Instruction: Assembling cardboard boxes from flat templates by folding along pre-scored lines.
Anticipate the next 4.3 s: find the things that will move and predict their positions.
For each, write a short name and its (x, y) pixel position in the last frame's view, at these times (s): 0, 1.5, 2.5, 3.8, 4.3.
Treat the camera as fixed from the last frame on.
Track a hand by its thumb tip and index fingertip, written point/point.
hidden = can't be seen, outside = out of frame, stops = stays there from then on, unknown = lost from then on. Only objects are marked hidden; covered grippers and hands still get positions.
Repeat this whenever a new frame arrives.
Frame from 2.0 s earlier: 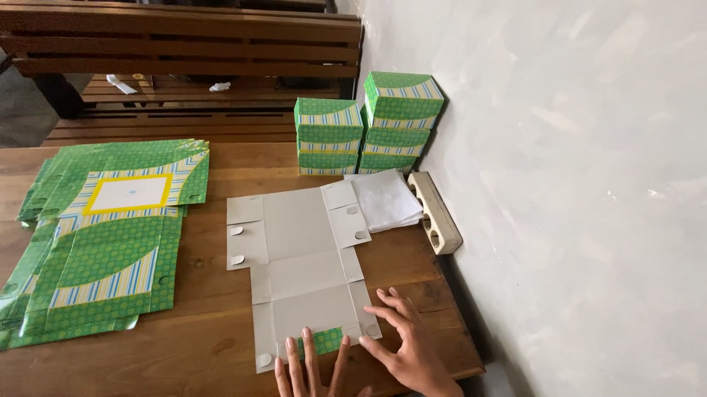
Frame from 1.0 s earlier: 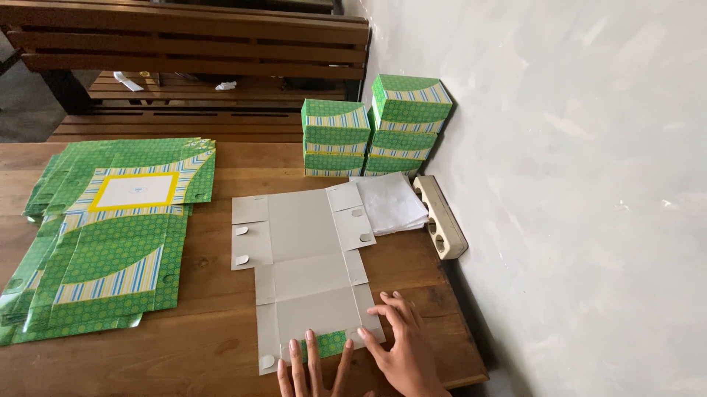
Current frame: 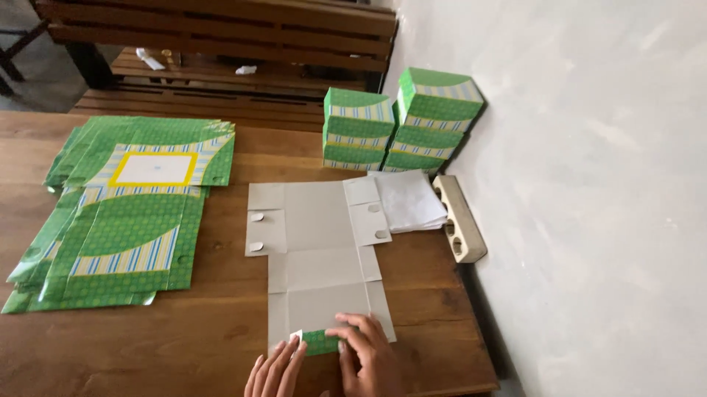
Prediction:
left hand: (327, 381)/(305, 344) (292, 330)/(282, 321) (293, 333)/(284, 320) (316, 367)/(281, 341) (270, 381)/(285, 372)
right hand: (346, 343)/(327, 336) (313, 361)/(301, 343) (312, 360)/(301, 343) (360, 345)/(353, 315) (402, 346)/(391, 353)

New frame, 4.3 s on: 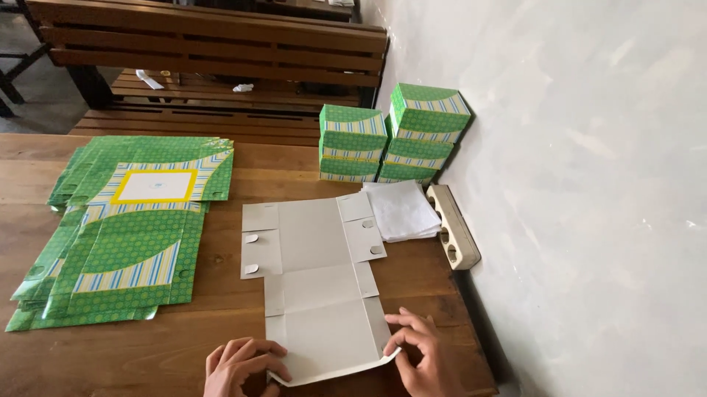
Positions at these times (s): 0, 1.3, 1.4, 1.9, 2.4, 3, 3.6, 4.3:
left hand: (271, 391)/(286, 382) (351, 372)/(359, 331) (356, 363)/(359, 331) (358, 360)/(359, 330) (359, 363)/(359, 330) (360, 364)/(359, 331) (361, 363)/(358, 329) (355, 366)/(363, 325)
right hand: (400, 353)/(390, 360) (400, 340)/(391, 326) (397, 342)/(389, 328) (394, 343)/(394, 344) (382, 343)/(388, 326) (384, 341)/(384, 342) (385, 347)/(388, 330) (385, 352)/(379, 343)

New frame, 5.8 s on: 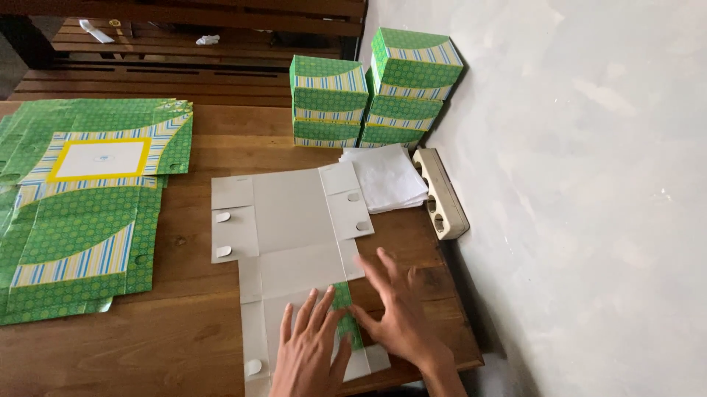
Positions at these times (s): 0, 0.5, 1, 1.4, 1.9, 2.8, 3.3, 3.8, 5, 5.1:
right hand: (351, 307)/(353, 265) (354, 313)/(340, 282) (354, 313)/(342, 283) (352, 294)/(362, 262) (353, 321)/(365, 263) (348, 289)/(364, 268) (354, 340)/(367, 262) (351, 288)/(359, 252) (284, 337)/(301, 286) (275, 346)/(300, 285)

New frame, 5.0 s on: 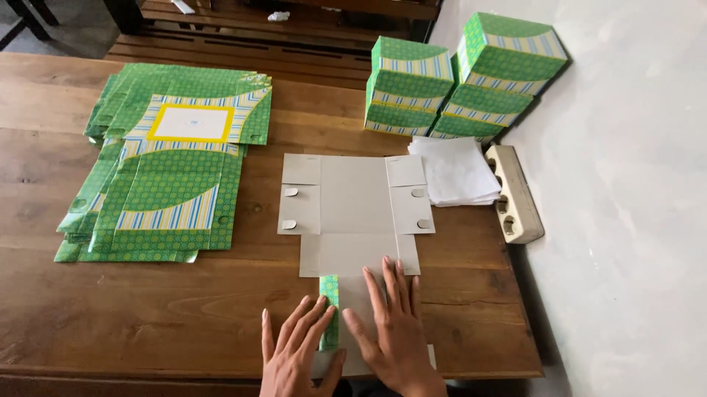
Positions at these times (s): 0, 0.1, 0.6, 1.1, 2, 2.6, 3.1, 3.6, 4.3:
left hand: (343, 352)/(333, 306) (341, 356)/(335, 308) (323, 278)/(328, 248) (330, 312)/(333, 249) (331, 327)/(336, 245) (326, 284)/(332, 247) (331, 344)/(337, 258) (329, 342)/(335, 256) (309, 311)/(336, 276)
right hand: (347, 313)/(365, 268) (338, 320)/(364, 266) (336, 331)/(333, 288) (335, 329)/(335, 287) (335, 323)/(336, 283) (339, 323)/(337, 284) (339, 324)/(337, 286) (339, 324)/(338, 286) (424, 313)/(388, 288)

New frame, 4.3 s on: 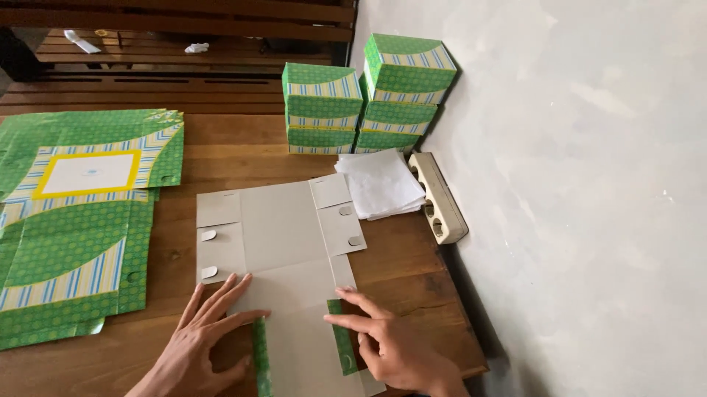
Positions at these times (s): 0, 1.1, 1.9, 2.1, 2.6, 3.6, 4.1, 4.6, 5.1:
flat green patterned cardboard box template: (293, 285) (298, 294) (307, 296) (301, 290) (287, 279) (292, 295) (291, 306) (291, 316) (291, 314)
left hand: (247, 359)/(271, 315) (198, 292)/(183, 268) (325, 296)/(311, 234) (320, 301)/(314, 233) (318, 304)/(320, 265) (316, 285)/(317, 265) stops
right hand: (363, 336)/(324, 317) (375, 233)/(367, 214) (336, 240)/(358, 251) (336, 243)/(348, 250) (327, 229)/(323, 226) (322, 287)/(308, 209) (319, 263)/(308, 213) (324, 245)/(310, 215) (324, 294)/(309, 212)

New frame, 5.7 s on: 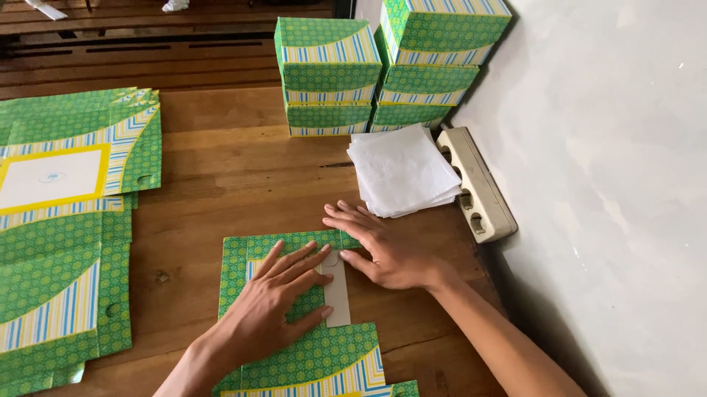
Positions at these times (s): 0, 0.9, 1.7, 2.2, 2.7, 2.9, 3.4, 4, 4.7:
flat green patterned cardboard box template: (304, 351) (300, 362) (317, 355) (319, 356) stops
left hand: (331, 311)/(333, 283) (260, 316)/(231, 251) (241, 285)/(213, 230) (264, 289)/(261, 255) (251, 275)/(246, 254) (253, 282)/(250, 253) (266, 339)/(261, 255) (256, 287)/(256, 249) (261, 300)/(258, 251)
right hand: (341, 254)/(321, 219) (333, 301)/(278, 263) (337, 282)/(290, 278) (330, 285)/(272, 282) (328, 293)/(269, 289) (331, 291)/(269, 289) (330, 290)/(270, 289) (334, 295)/(269, 303) (334, 293)/(269, 303)

